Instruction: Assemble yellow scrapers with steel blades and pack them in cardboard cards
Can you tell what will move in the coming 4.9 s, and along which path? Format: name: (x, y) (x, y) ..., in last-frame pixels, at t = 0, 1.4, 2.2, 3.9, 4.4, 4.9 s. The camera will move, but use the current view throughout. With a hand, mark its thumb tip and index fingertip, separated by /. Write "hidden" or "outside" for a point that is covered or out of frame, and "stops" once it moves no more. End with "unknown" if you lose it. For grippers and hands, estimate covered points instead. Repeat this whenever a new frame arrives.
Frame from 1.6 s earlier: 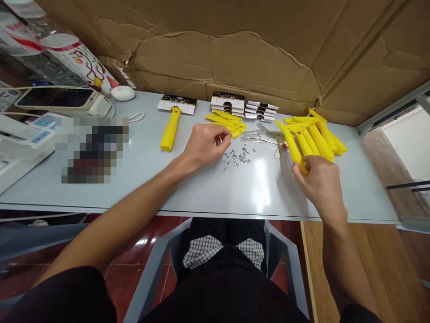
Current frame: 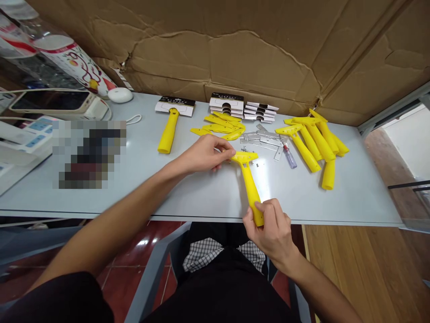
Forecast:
yellow scraper handle: (251, 187) (245, 184) (244, 182) (243, 177) stops
left hand: (236, 154)/(234, 159) (243, 154)/(245, 153) (243, 152)/(244, 152) (239, 148)/(240, 148) stops
right hand: (255, 205)/(254, 209) (277, 139)/(274, 140) (276, 136)/(276, 133) unknown

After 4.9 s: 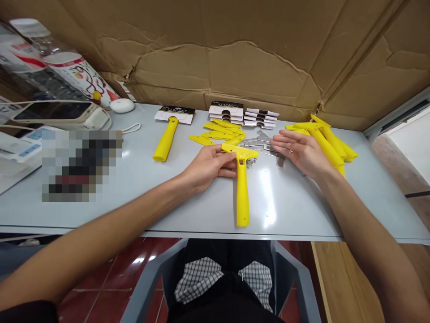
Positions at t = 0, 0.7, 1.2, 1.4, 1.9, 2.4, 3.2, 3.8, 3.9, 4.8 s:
yellow scraper handle: (242, 186) (245, 188) (246, 192) (246, 195) (244, 199) (244, 199) (254, 210) (249, 201) stops
steel blade: hidden (270, 149) (275, 139) (269, 148) (270, 153) (274, 150) (249, 165) (246, 155) stops
left hand: (239, 154)/(241, 155) (241, 156)/(242, 155) (243, 160)/(244, 159) (245, 162)/(246, 160) (249, 165)/(246, 166) (251, 166)/(248, 166) (257, 175)/(253, 175) (238, 156)/(244, 160) (235, 154)/(243, 157) (234, 155)/(238, 161)
right hand: (281, 145)/(279, 133) (279, 151)/(269, 146) (273, 135)/(276, 139) (266, 142)/(272, 143) (266, 147)/(270, 144) (270, 143)/(269, 144) (244, 162)/(249, 163) (262, 147)/(258, 151) (264, 149)/(262, 154) (260, 155)/(263, 160)

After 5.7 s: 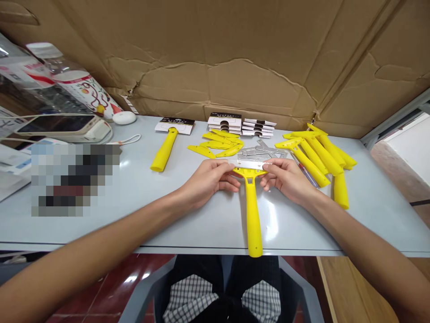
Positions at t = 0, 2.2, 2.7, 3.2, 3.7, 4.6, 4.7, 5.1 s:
yellow blade cover plate: (201, 151) (204, 150) (213, 136) (242, 158) (246, 169) (252, 166) (252, 172) (251, 169)
left hand: (237, 164)/(243, 171) (210, 151)/(203, 154) (204, 142)/(219, 128) (234, 160)/(224, 156) (239, 163)/(236, 160) (240, 164)/(232, 161) (239, 163)/(236, 160) (240, 164)/(229, 161)

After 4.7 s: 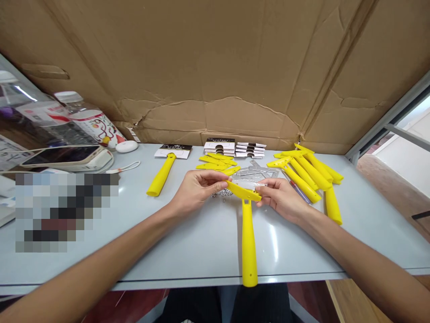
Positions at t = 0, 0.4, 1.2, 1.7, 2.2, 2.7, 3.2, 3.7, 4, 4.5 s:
left hand: (232, 184)/(230, 181) (233, 184)/(223, 182) (236, 183)/(229, 185) (237, 181)/(232, 186) (236, 185)/(230, 186) (235, 188)/(230, 188) (238, 189)/(230, 187) (234, 184)/(239, 183) (232, 184)/(237, 183) (231, 186)/(235, 182)
right hand: (252, 188)/(254, 189) (251, 188)/(253, 189) (252, 191)/(252, 189) (251, 194)/(253, 189) (253, 194)/(253, 188) (255, 196)/(259, 183) (255, 190)/(256, 180) stops

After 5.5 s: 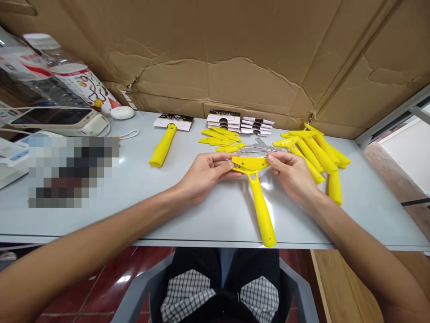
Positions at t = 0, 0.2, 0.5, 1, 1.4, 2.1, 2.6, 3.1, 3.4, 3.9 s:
yellow scraper handle: (259, 203) (260, 206) (259, 210) (258, 211) (259, 213) (259, 209) (257, 211) (256, 210) (255, 208) (254, 206)
steel blade: (249, 155) (251, 158) (251, 161) (252, 161) (253, 162) (251, 163) (251, 164) (250, 163) stops
left hand: (238, 163)/(241, 157) (243, 166)/(244, 161) (242, 168)/(245, 162) (243, 167)/(247, 161) (237, 159)/(246, 163) (237, 163)/(242, 160) (237, 164)/(241, 161) (236, 162)/(241, 159) (236, 164)/(240, 158) (238, 162)/(244, 169)
right hand: (264, 157)/(266, 157) (259, 160)/(262, 161) (258, 166)/(260, 167) (257, 170)/(258, 164) (256, 171)/(258, 165) (261, 162)/(263, 161) (257, 172)/(262, 164) (257, 170)/(263, 163) stops

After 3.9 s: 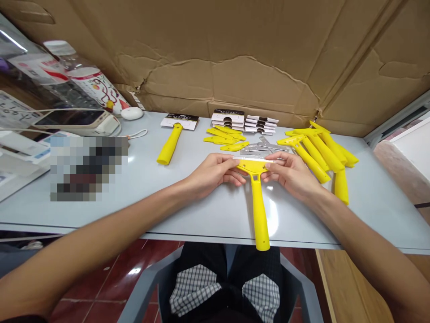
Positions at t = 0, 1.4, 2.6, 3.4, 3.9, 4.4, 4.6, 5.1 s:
yellow scraper handle: (258, 205) (248, 192) (243, 184) (250, 194) (251, 201) stops
steel blade: (255, 159) (245, 148) (240, 145) (247, 151) (247, 156) stops
yellow blade cover plate: (253, 166) (246, 156) (240, 151) (248, 158) (248, 163) stops
small metal screw: hidden hidden (254, 174) (267, 158) (259, 165) (259, 164) (258, 164) (255, 163)
left hand: (242, 160)/(248, 167) (234, 154)/(234, 160) (228, 148)/(231, 154) (237, 154)/(238, 162) (241, 158)/(241, 166) stops
right hand: (261, 166)/(266, 160) (274, 151)/(276, 153) (257, 175)/(253, 177) (266, 157)/(269, 163) (259, 162)/(259, 164) (259, 162)/(258, 164) (258, 163)/(257, 165) (261, 165)/(254, 166)

